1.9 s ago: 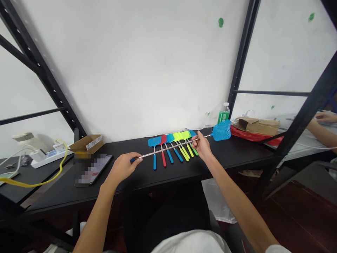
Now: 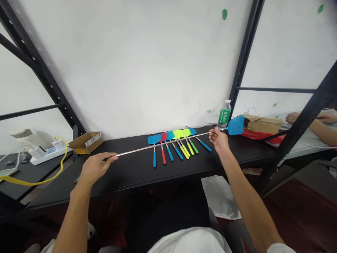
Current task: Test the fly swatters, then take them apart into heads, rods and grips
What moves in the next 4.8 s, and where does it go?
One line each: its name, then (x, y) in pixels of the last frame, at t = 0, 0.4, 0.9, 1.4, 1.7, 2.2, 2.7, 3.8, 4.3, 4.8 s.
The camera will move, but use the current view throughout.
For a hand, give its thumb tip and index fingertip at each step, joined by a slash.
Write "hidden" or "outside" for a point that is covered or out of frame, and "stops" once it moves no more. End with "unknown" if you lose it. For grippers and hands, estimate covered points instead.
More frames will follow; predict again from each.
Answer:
blue telescopic fly swatter: (174, 141) (174, 140) (153, 136) (148, 143) (147, 142) (147, 142) (147, 142) (158, 141) (164, 140) (169, 139)
left hand: (118, 156)/(118, 156) (113, 154)/(112, 153) (143, 152)/(144, 150) (116, 143)/(123, 148) (115, 143)/(121, 149) (114, 143)/(121, 149) (101, 144)/(107, 151) (110, 145)/(113, 158) (89, 147)/(89, 161) (96, 145)/(93, 157)
right hand: (213, 125)/(210, 131) (211, 126)/(208, 130) (202, 130)/(200, 132) (197, 131)/(195, 133) (196, 131)/(194, 134) (197, 131)/(194, 133) (220, 124)/(209, 127) (219, 124)/(208, 129) (229, 122)/(217, 127) (233, 122)/(222, 127)

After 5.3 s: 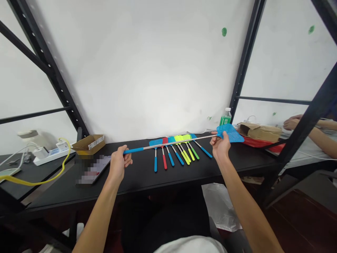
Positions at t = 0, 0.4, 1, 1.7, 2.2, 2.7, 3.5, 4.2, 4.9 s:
blue telescopic fly swatter: (183, 141) (170, 142) (166, 146) (172, 146) (171, 148) (171, 150) (149, 146) (152, 152) (151, 152)
bunch of colorful fly swatters: (175, 148) (175, 148) (175, 148) (175, 148) (175, 148) (175, 148) (175, 148) (174, 150) (161, 152)
blue fly swatter head: (193, 136) (193, 136) (193, 136) (193, 136) (193, 136) (193, 136) (193, 136) (194, 137) (173, 142)
metal swatter rod: (199, 145) (199, 145) (199, 145) (199, 145) (199, 145) (199, 145) (199, 145) (195, 144) (171, 152)
green fly swatter head: (187, 137) (187, 137) (187, 137) (187, 137) (187, 137) (187, 137) (187, 137) (187, 137) (170, 142)
left hand: (128, 146)/(124, 159) (113, 145)/(108, 157) (115, 148)/(110, 160) (141, 149)/(138, 160) (144, 151)/(141, 163) (153, 157)/(154, 163) (145, 155)/(146, 151) (162, 163)/(160, 158) (165, 167)/(164, 159)
right hand: (225, 130)/(215, 134) (223, 130)/(223, 132) (209, 137)/(209, 135) (197, 138)/(197, 138) (189, 142)/(189, 141) (190, 142)/(189, 141) (199, 141)/(200, 137) (191, 151)/(191, 148) (168, 166)/(167, 157)

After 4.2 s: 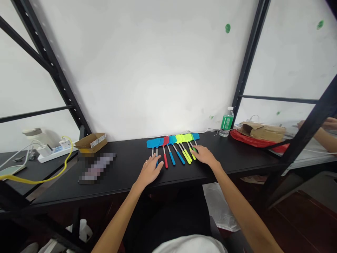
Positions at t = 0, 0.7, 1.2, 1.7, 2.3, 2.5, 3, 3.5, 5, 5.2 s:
blue telescopic fly swatter: (153, 150) (152, 151) (143, 153) (147, 153) (150, 152) (149, 152) (146, 154) (142, 153) (126, 153) (126, 153)
bunch of colorful fly swatters: (175, 148) (162, 151) (156, 152) (158, 152) (160, 152) (159, 152) (157, 153) (153, 153) (137, 152) (137, 152)
blue fly swatter head: (195, 136) (174, 140) (169, 142) (171, 142) (171, 141) (170, 141) (168, 141) (166, 142) (189, 128) (195, 132)
metal swatter rod: (196, 143) (172, 151) (167, 152) (168, 152) (168, 152) (167, 152) (166, 153) (165, 153) (183, 144) (184, 146)
blue swatter grip: hidden hidden (169, 164) (170, 166) (170, 165) (170, 166) (170, 166) (167, 165) (177, 163) (172, 162)
green fly swatter head: (189, 137) (171, 141) (167, 143) (169, 142) (168, 142) (168, 142) (166, 142) (163, 142) (152, 142) (152, 143)
metal swatter rod: (191, 144) hidden hidden hidden hidden hidden hidden hidden (146, 153) (147, 153)
green swatter grip: (194, 150) hidden hidden hidden (168, 166) (168, 166) (167, 166) (163, 166) (144, 165) (143, 164)
left hand: (162, 162)/(161, 156) (166, 165)/(165, 157) (165, 164)/(165, 157) (163, 166)/(162, 159) (168, 177)/(166, 161) (168, 174)/(165, 160) (168, 172)/(169, 161) (164, 171)/(164, 161) (144, 164)/(145, 161) (147, 162)/(147, 160)
right hand: (192, 150)/(193, 146) (169, 164)/(168, 156) (166, 169)/(164, 157) (165, 174)/(164, 157) (169, 176)/(165, 157) (170, 176)/(165, 156) (171, 174)/(165, 157) (168, 170)/(165, 162) (179, 150)/(180, 153) (179, 147)/(178, 152)

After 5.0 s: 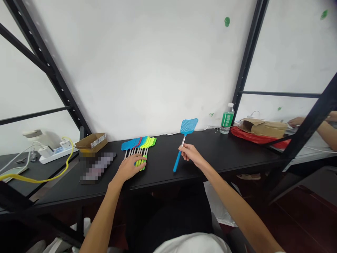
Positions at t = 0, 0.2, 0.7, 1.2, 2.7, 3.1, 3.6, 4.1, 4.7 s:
blue fly swatter head: (189, 126) (195, 130) (199, 136) (201, 138) (178, 137) (173, 139) (172, 139) (168, 139) (130, 144)
metal swatter rod: (183, 143) (184, 144) (182, 148) (183, 152) (197, 162) (196, 163) (192, 158) (187, 156) (178, 171)
blue swatter grip: (177, 162) (172, 161) (170, 159) (171, 163) (155, 157) (156, 159) (155, 160) stops
left hand: (145, 163)/(146, 160) (148, 161)/(148, 159) (170, 163)/(172, 160) (174, 163)/(172, 169) (158, 161)/(157, 163) (155, 162)/(153, 160) (159, 162)/(158, 156) (165, 159)/(163, 155) (140, 144)/(141, 144)
right hand: (179, 148)/(180, 151) (179, 145)/(178, 150) (175, 146)/(173, 155) (175, 151)/(181, 160) (183, 148)/(182, 150) (181, 150)/(182, 154) (180, 149)/(183, 154) (178, 148)/(183, 157) (166, 160)/(172, 168)

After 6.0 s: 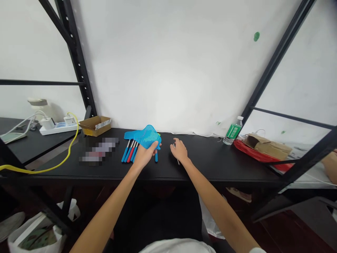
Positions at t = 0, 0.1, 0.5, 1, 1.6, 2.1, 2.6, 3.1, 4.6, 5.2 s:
blue fly swatter head: (147, 136) (148, 137) (148, 137) (174, 146) (188, 151) (195, 154) stops
metal swatter rod: (176, 153) (177, 154) (176, 155) (172, 155) (166, 155) (170, 152) stops
blue swatter grip: (156, 156) (156, 156) (156, 156) (157, 155) (157, 154) (164, 153) stops
green fly swatter head: (156, 137) (156, 137) (156, 137) (156, 137) (156, 137) (156, 137) (156, 137) (156, 137) (216, 135) (222, 131)
metal swatter rod: (150, 145) (150, 145) (150, 145) (150, 145) (150, 145) (150, 145) (150, 145) (150, 145) (200, 152) (208, 150)
green swatter grip: hidden hidden hidden (147, 155) hidden hidden hidden (150, 151) (191, 168) (198, 168)
left hand: (159, 141)/(160, 145) (160, 141)/(161, 146) (159, 142)/(161, 146) (178, 155)/(172, 161) (162, 157)/(160, 156) (166, 158)/(166, 156) (160, 153)/(158, 148) (152, 155)/(146, 156) (194, 165)/(187, 176) (198, 166)/(190, 177)
right hand: (172, 145)/(174, 139) (173, 144)/(175, 140) (175, 147)/(175, 144) (180, 145)/(179, 140) (188, 151)/(187, 146) (174, 160)/(171, 155) (172, 161)/(171, 158) (173, 160)/(172, 156) (205, 134)/(201, 143) (216, 132)/(210, 141)

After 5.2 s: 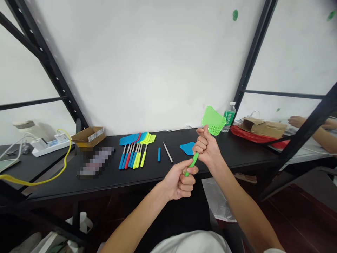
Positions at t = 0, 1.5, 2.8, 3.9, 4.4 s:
green fly swatter head: (213, 121) (177, 126) (111, 130) (186, 138) (189, 147)
metal swatter rod: (201, 143) (193, 161) (178, 156) (168, 154) (168, 154)
green swatter grip: (192, 164) (155, 153) (147, 155) stops
left hand: (192, 161)/(186, 174) (163, 150)/(163, 148) (126, 134)/(130, 136) (151, 148)/(150, 157) (147, 162)/(141, 164)
right hand: (205, 124)/(201, 134) (183, 138)/(182, 147) (170, 139)/(168, 142) (189, 137)/(190, 132) (195, 145)/(196, 144)

